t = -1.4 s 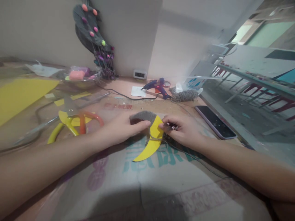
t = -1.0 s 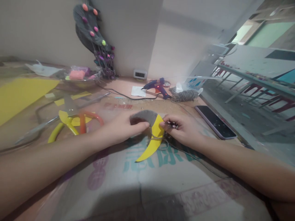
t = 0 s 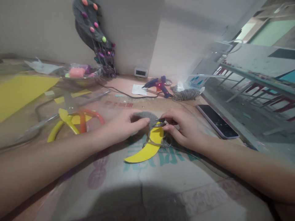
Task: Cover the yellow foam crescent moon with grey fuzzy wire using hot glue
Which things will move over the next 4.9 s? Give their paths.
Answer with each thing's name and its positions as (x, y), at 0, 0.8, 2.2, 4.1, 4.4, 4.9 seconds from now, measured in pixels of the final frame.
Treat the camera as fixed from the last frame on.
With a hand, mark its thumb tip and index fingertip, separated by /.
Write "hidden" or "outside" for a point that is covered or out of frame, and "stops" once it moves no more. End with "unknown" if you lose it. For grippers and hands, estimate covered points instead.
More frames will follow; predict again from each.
yellow foam crescent moon: (156, 136) (156, 139) (156, 139) (149, 104) (149, 105) (151, 94)
grey fuzzy wire strand: (159, 144) (159, 146) (159, 147) hidden (227, 107) (139, 159)
left hand: (149, 120)/(146, 128) (152, 123)/(150, 130) (151, 124)/(150, 131) (132, 96)/(134, 105) (133, 96)/(135, 104) (136, 94)/(139, 107)

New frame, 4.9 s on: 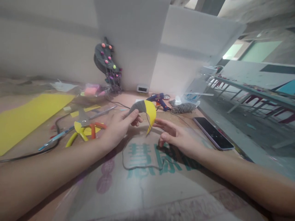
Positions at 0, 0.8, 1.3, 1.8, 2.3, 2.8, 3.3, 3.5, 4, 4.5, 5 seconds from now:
yellow foam crescent moon: (151, 110) (153, 129) (156, 136) (156, 137) (153, 130) stops
grey fuzzy wire strand: (141, 167) (151, 166) (151, 171) stops
blue hot glue gun: (159, 99) (159, 99) (158, 98) (161, 96) (184, 120) (175, 131) stops
left hand: (139, 111)/(141, 121) (142, 119)/(141, 127) (147, 126)/(147, 132) (148, 126)/(148, 131) (143, 121)/(141, 128) (142, 119)/(141, 125) stops
right hand: (159, 134)/(154, 121) (168, 129)/(165, 124) (164, 106)/(164, 98) (159, 103)/(161, 103) (171, 124)/(170, 126) (167, 138)/(168, 138) (167, 137)/(170, 137) stops

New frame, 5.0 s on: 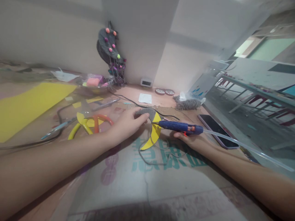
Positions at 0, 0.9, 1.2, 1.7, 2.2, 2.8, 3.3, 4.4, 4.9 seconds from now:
blue hot glue gun: (181, 127) (181, 127) (181, 127) (181, 126) (182, 126) (184, 125) (184, 124) (184, 122) (196, 102)
left hand: (149, 114)/(147, 118) (149, 114)/(147, 120) (149, 115)/(147, 121) (148, 116)/(148, 120) (148, 116)/(148, 121) (147, 117)/(149, 120) (148, 117)/(149, 121) (148, 119)/(150, 123) (147, 117)/(146, 123)
right hand: (171, 133)/(175, 132) (171, 132)/(175, 133) (171, 132)/(174, 132) (172, 131)/(173, 130) (172, 130)/(175, 131) (173, 129)/(177, 129) (174, 127)/(177, 126) (175, 125)/(178, 128) (188, 108)/(182, 111)

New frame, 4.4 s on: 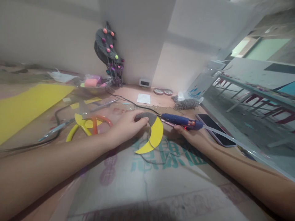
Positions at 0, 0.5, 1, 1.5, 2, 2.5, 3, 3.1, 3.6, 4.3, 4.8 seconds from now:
yellow foam crescent moon: (157, 130) (157, 125) (157, 118) (156, 114) (154, 114) (157, 133) (159, 134) (158, 134) (157, 135) (157, 138) (158, 140)
grey fuzzy wire strand: (155, 164) (156, 163) (156, 163) (157, 163) (158, 163) (166, 131) (173, 119) (171, 118) (165, 125) (163, 124) (163, 124)
blue hot glue gun: (182, 122) (194, 102) (158, 94) stops
left hand: (147, 119)/(149, 123) (146, 117)/(145, 123) (145, 110)/(144, 117) (142, 106)/(141, 114) (142, 107)/(142, 113) (147, 121)/(147, 124) (149, 121)/(145, 126) (149, 122)/(146, 126) (147, 123)/(146, 127) (148, 127)/(148, 130) (150, 129)/(150, 132)
right hand: (174, 124)/(176, 128) (186, 107)/(180, 110) (156, 97)/(158, 98) (163, 112)/(159, 111) (156, 146)/(161, 152) (169, 117)/(165, 121) (175, 108)/(171, 109) (174, 107)/(168, 102) (163, 123)/(159, 119) (161, 121)/(161, 122) (163, 120)/(162, 122)

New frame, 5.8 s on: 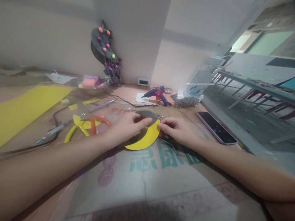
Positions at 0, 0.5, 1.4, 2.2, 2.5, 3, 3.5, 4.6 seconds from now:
grey fuzzy wire strand: (164, 135) (164, 136) (165, 136) (165, 136) (167, 140) (167, 141) (167, 141) (169, 143)
left hand: (153, 119)/(145, 129) (153, 122)/(145, 131) (153, 123)/(145, 132) (154, 124)/(148, 131) (155, 125)/(144, 132) (155, 129)/(146, 134) stops
right hand: (157, 124)/(159, 131) (160, 121)/(158, 122) (160, 121)/(159, 123) (163, 117)/(157, 120) (157, 126)/(157, 128) (159, 125)/(158, 127) (160, 123)/(159, 128) (157, 127)/(159, 128)

